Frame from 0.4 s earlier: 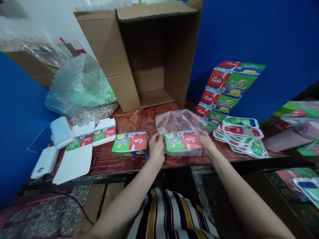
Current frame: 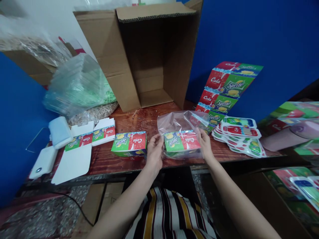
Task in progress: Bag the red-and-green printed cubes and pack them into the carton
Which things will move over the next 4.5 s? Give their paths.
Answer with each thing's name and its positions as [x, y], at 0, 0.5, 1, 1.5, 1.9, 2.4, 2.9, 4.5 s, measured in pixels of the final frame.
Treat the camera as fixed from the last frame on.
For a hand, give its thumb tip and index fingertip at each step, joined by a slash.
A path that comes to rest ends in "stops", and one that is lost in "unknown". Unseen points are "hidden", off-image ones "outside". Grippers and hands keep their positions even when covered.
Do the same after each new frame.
left hand: [164, 134]/[161, 135] [167, 148]/[162, 140] [168, 156]/[163, 144] [166, 156]/[162, 144] [166, 156]/[162, 144] [168, 156]/[163, 144] [166, 156]/[162, 145] [174, 155]/[159, 129]
right hand: [196, 129]/[195, 135] [201, 142]/[203, 137] [200, 154]/[203, 150] [198, 155]/[201, 153] [198, 157]/[198, 153] [201, 154]/[201, 150] [196, 154]/[200, 156] [202, 151]/[197, 132]

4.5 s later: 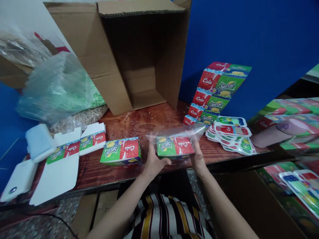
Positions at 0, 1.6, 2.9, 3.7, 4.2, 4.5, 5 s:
clear plastic bag: [175, 141] [173, 144] [175, 147] [180, 173] [180, 180] [180, 180] [182, 188]
red-and-green printed cube: [175, 148] [174, 148] [174, 147] [176, 159] [176, 166] stops
left hand: [170, 163]/[152, 135] [172, 161]/[157, 133] [172, 161]/[156, 135] [161, 159]/[163, 154] [164, 192]/[159, 183] [160, 183]/[159, 187] [157, 188]/[157, 195]
right hand: [198, 156]/[192, 135] [180, 159]/[190, 131] [177, 160]/[187, 132] unknown

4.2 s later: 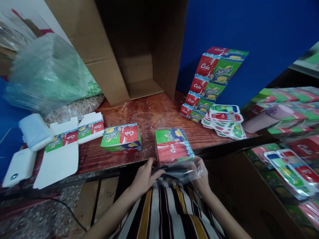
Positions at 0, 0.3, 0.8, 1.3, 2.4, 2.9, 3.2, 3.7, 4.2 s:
clear plastic bag: [177, 161] [177, 161] [178, 168] [177, 168] [186, 165] [185, 166] [184, 166] [182, 164] [181, 161]
left hand: [162, 171]/[158, 164] [159, 164]/[157, 167] [156, 168]/[156, 173] [160, 165]/[158, 171] [166, 193]/[171, 181] [167, 194]/[165, 189] [167, 195]/[165, 190] [166, 192]/[167, 187] [166, 189]/[164, 186]
right hand: [189, 164]/[190, 158] [193, 158]/[192, 155] [196, 169]/[195, 167] unknown

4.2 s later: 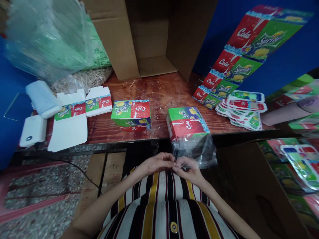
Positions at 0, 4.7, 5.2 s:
left hand: [175, 166]/[172, 164] [177, 155]/[173, 156] [176, 155]/[173, 157]
right hand: [174, 168]/[177, 170] [210, 150]/[204, 154] [220, 148]/[211, 152]

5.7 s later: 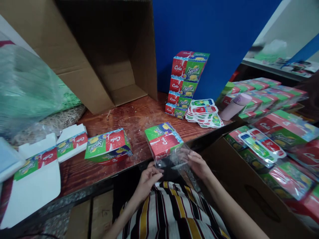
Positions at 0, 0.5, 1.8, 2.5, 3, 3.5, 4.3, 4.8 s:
clear plastic bag: [168, 150] [166, 141] [155, 124] [154, 122] [155, 123] [154, 122] [157, 124] [158, 127]
red-and-green printed cube: [163, 141] [163, 136] [155, 122] [154, 120] [155, 121] [154, 121] [157, 123] [158, 126]
left hand: [161, 172]/[160, 175] [151, 154]/[151, 158] [140, 128]/[146, 130] [137, 125]/[141, 129] [138, 130]/[142, 135] [139, 125]/[142, 128] [146, 129]/[141, 122] [148, 134]/[142, 129]
right hand: [188, 155]/[190, 158] [186, 138]/[186, 137] [176, 115]/[173, 118] [174, 115]/[176, 119] [174, 116]/[175, 122] [171, 114]/[171, 119] [163, 127]/[169, 119] [175, 120]/[173, 125]

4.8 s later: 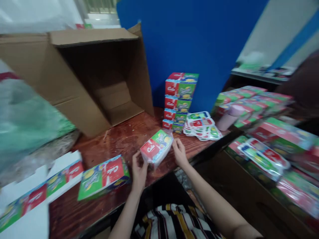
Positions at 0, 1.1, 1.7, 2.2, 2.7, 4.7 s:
clear plastic bag: [157, 149] [184, 171] outside [247, 178] [282, 192] hidden
red-and-green printed cube: [157, 147] [185, 168] outside [250, 176] [285, 190] hidden
right hand: [173, 141]/[171, 145] [211, 167]/[199, 154] outside [299, 193]/[280, 173] outside [165, 164]/[166, 150]

